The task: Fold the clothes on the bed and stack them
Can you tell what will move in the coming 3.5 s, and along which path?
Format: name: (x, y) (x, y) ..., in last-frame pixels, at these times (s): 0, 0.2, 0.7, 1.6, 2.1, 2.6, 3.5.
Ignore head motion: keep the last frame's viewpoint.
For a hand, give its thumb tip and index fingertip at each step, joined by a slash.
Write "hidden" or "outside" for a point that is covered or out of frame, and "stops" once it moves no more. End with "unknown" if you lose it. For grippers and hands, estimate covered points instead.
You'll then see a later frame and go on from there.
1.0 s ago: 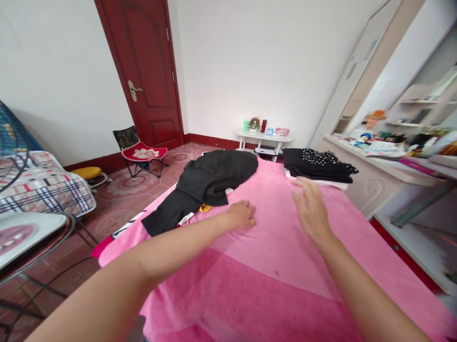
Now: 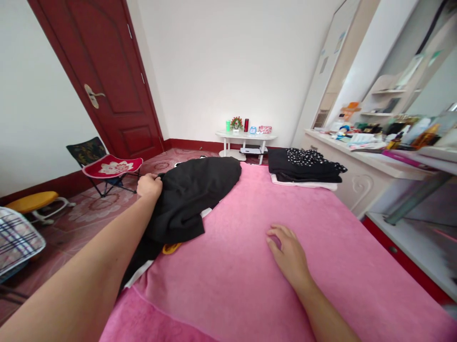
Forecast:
black long-sleeved top with orange lining: (191, 195) (188, 192) (230, 228) (260, 249) (250, 227) (278, 240) (260, 248)
left hand: (160, 179)/(157, 179) (160, 151)/(159, 150) outside (336, 218)/(333, 172) (210, 229)/(213, 211) (276, 331)/(281, 313) (218, 186)/(223, 183)
right hand: (272, 239)/(267, 236) (271, 238)/(268, 236) (348, 242)/(319, 234) (366, 255)/(330, 230) (305, 240)/(324, 230) (350, 216)/(374, 205) (281, 232)/(277, 226)

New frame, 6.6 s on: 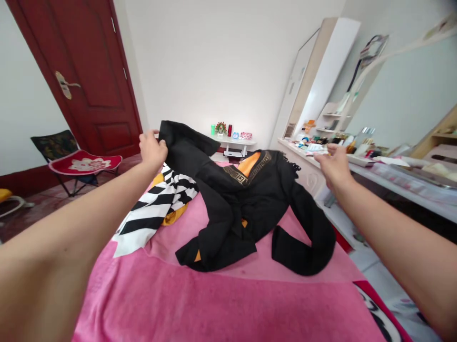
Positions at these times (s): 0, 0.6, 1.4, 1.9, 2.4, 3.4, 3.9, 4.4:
black long-sleeved top with orange lining: (246, 199) (237, 205) (231, 223) (235, 224) (210, 223) (216, 232) (227, 248) (223, 235)
left hand: (170, 146)/(169, 139) (206, 255)/(221, 230) (186, 222)/(185, 222) (226, 213)/(226, 200) (214, 190)/(204, 170) (219, 180)/(221, 180) (239, 224)/(240, 226) (207, 188)/(208, 188)
right hand: (307, 156)/(310, 149) (252, 240)/(243, 236) (308, 232)/(310, 219) (277, 203)/(275, 203) (198, 274)/(189, 268) (257, 215)/(254, 215) (268, 217)/(271, 203) unknown

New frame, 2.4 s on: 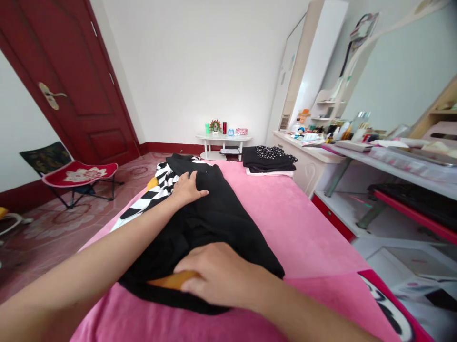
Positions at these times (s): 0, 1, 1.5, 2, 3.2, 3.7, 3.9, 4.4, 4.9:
black long-sleeved top with orange lining: (204, 226) (212, 234) (218, 254) (217, 237) (218, 220) (228, 205) (227, 204) (229, 202) (226, 205)
left hand: (208, 191)/(196, 171) (213, 180)/(215, 180) (229, 226)/(231, 228) (196, 190)/(198, 190) (123, 147)/(132, 146) (168, 138)/(161, 137) (193, 162)/(189, 149) (194, 237)/(201, 214) (156, 168)/(159, 158)
right hand: (188, 284)/(180, 278) (253, 213)/(251, 213) (264, 214)/(267, 199) unknown

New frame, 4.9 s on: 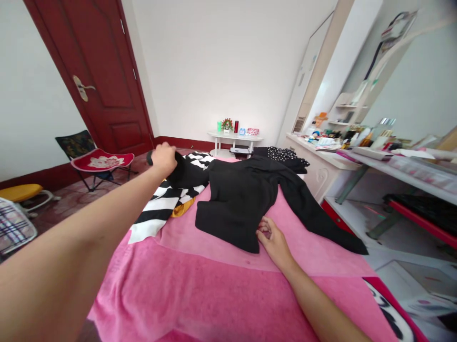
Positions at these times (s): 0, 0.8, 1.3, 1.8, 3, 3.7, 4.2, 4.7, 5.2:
black long-sleeved top with orange lining: (237, 199) (242, 185) (242, 186) (240, 226) (249, 219) (252, 221) (242, 222) (241, 233) (233, 228)
left hand: (176, 160)/(178, 151) (202, 176)/(209, 177) (195, 176)/(200, 172) (177, 234)/(183, 246) (234, 195)/(231, 188) unknown
right hand: (258, 231)/(259, 219) (259, 200)/(248, 202) unknown

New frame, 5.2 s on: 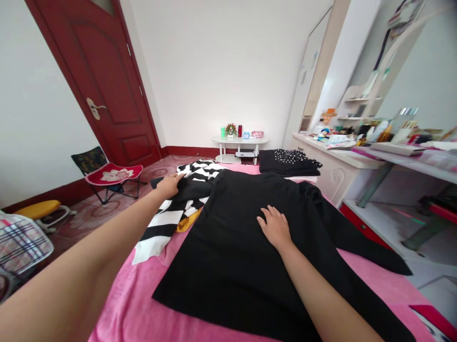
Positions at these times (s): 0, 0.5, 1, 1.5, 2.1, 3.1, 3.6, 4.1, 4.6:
black long-sleeved top with orange lining: (243, 242) (242, 239) (245, 241) (245, 242) (245, 242) (250, 234) (253, 231) (261, 223) (258, 237)
left hand: (175, 187)/(185, 174) (175, 189)/(189, 179) (172, 196)/(181, 191) (188, 207)/(180, 201) (160, 199)/(165, 201) unknown

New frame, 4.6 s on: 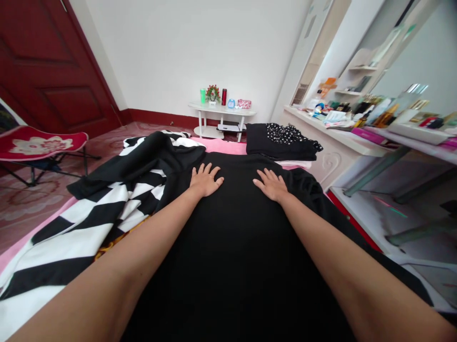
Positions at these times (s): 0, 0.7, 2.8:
black long-sleeved top with orange lining: (239, 242) (235, 265) (240, 325)
left hand: (223, 177)/(219, 168) (201, 225)/(201, 201) unknown
right hand: (254, 179)/(258, 171) (269, 223)/(268, 204) outside

